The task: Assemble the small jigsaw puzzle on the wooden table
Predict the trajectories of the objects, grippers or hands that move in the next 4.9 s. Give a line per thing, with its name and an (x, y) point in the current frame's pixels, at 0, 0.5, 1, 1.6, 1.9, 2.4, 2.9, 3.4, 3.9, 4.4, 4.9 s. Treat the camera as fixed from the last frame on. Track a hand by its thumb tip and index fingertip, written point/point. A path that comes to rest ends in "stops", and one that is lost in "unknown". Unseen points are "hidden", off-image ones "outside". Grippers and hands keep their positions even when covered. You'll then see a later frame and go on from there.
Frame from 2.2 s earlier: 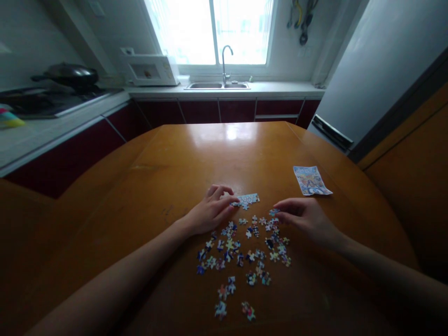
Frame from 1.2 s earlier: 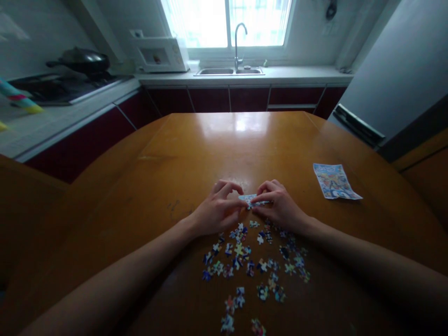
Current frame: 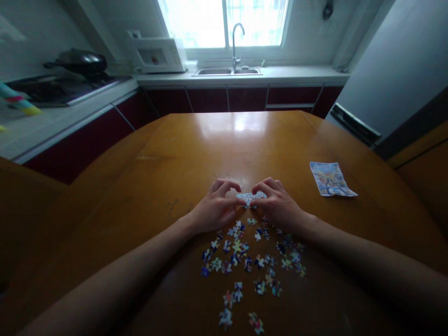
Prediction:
left hand: (238, 207)/(247, 206) (237, 207)/(247, 207) (235, 206)/(248, 206) (233, 205)/(248, 206) (232, 204)/(247, 207) (228, 205)/(246, 203) (225, 197)/(240, 193) (224, 196)/(237, 191) (228, 196)/(237, 193) (229, 196)/(237, 194) (238, 206)/(239, 206)
right hand: (256, 206)/(251, 209) (259, 204)/(249, 209) (257, 206)/(247, 206) (258, 204)/(249, 208) (256, 205)/(249, 207) (256, 206)/(247, 204) (269, 184)/(262, 191) (276, 177)/(269, 182) stops

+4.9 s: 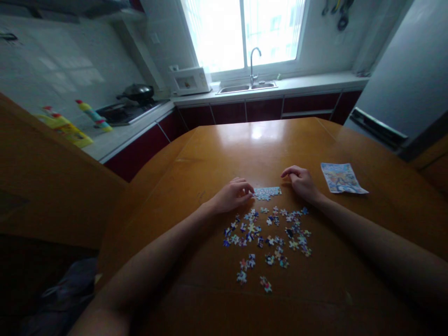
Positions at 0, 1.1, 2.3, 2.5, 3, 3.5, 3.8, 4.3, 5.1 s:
left hand: (253, 196)/(253, 196) (263, 190)/(263, 192) (259, 194)/(268, 195) (257, 196)/(268, 195) (259, 196)/(269, 195) (260, 198)/(269, 197) (260, 200)/(269, 199) stops
right hand: (289, 174)/(283, 178) (279, 178)/(275, 179) (278, 194)/(276, 195) (278, 195)/(275, 197) (279, 189)/(277, 190) (278, 194)/(275, 197) stops

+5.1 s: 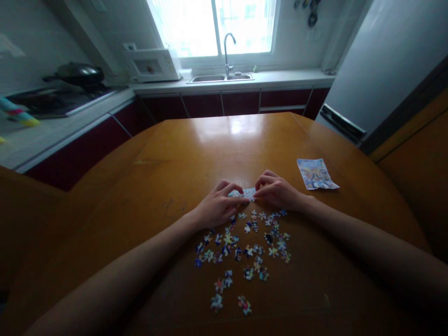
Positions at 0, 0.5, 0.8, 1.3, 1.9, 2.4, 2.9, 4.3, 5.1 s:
left hand: (239, 207)/(251, 203) (241, 204)/(250, 200) (243, 206)/(250, 202) (239, 199)/(246, 197) (241, 202)/(249, 197) (237, 195)/(245, 191) (238, 196)/(244, 192) (229, 204)/(231, 205) (230, 206)/(232, 208)
right hand: (257, 198)/(254, 201) (259, 195)/(254, 202) (261, 190)/(254, 199) (259, 191)/(256, 199) (259, 192)/(253, 199) (284, 249)/(278, 250) (285, 244)/(285, 249) (256, 184)/(254, 186) (255, 184)/(254, 187)

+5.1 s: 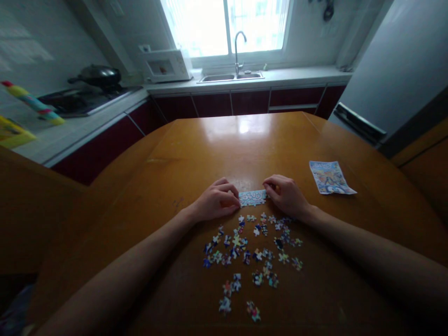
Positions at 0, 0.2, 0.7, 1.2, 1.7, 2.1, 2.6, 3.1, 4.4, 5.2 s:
left hand: (239, 207)/(241, 209) (239, 206)/(242, 206) (241, 206)/(242, 207) (237, 199)/(241, 203) (239, 206)/(243, 205) (239, 205)/(244, 206) (237, 205)/(240, 208) (236, 202)/(243, 203) (239, 195)/(245, 197) (239, 196)/(244, 199)
right hand: (265, 186)/(264, 189) (269, 182)/(265, 185) (276, 175)/(270, 172) (276, 176)/(270, 174) stops

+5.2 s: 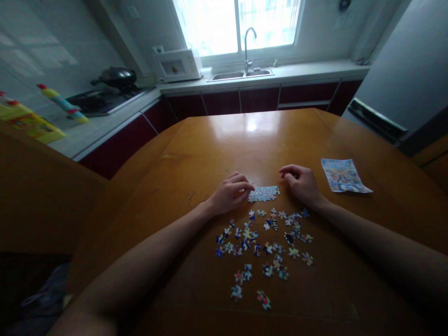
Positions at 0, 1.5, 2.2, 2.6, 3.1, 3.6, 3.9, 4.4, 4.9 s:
small pale blue jigsaw piece: hidden hidden (237, 241) (281, 174) (276, 183) (275, 183) (274, 183) (273, 185) (272, 186)
left hand: (250, 191)/(255, 193) (250, 184)/(247, 190) (253, 193)/(257, 191) (256, 199)/(261, 198) (254, 196)/(258, 195) (254, 193)/(258, 194) stops
right hand: (286, 175)/(279, 174) (237, 241)/(235, 246) (244, 242)/(244, 245) (282, 176)/(279, 173) (278, 182)/(273, 181) (276, 183)/(274, 184) (276, 185)/(273, 185) (274, 188)/(272, 191) (276, 189)/(272, 193)

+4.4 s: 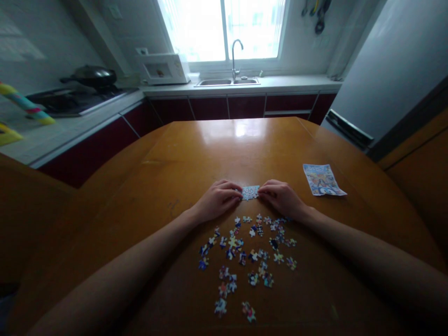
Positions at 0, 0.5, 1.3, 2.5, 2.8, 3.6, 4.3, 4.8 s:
left hand: (240, 199)/(244, 200) (240, 199)/(244, 200) (238, 199)/(243, 199) (233, 191)/(234, 190) (237, 196)/(238, 193) (234, 194)/(238, 192) (231, 194)/(235, 198) (232, 194)/(239, 192)
right hand: (260, 194)/(258, 198) (262, 195)/(258, 199) (267, 186)/(261, 187) (263, 191)/(257, 190) (261, 194)/(257, 195) (262, 192)/(259, 193) (267, 191)/(261, 196) (270, 186)/(261, 191)

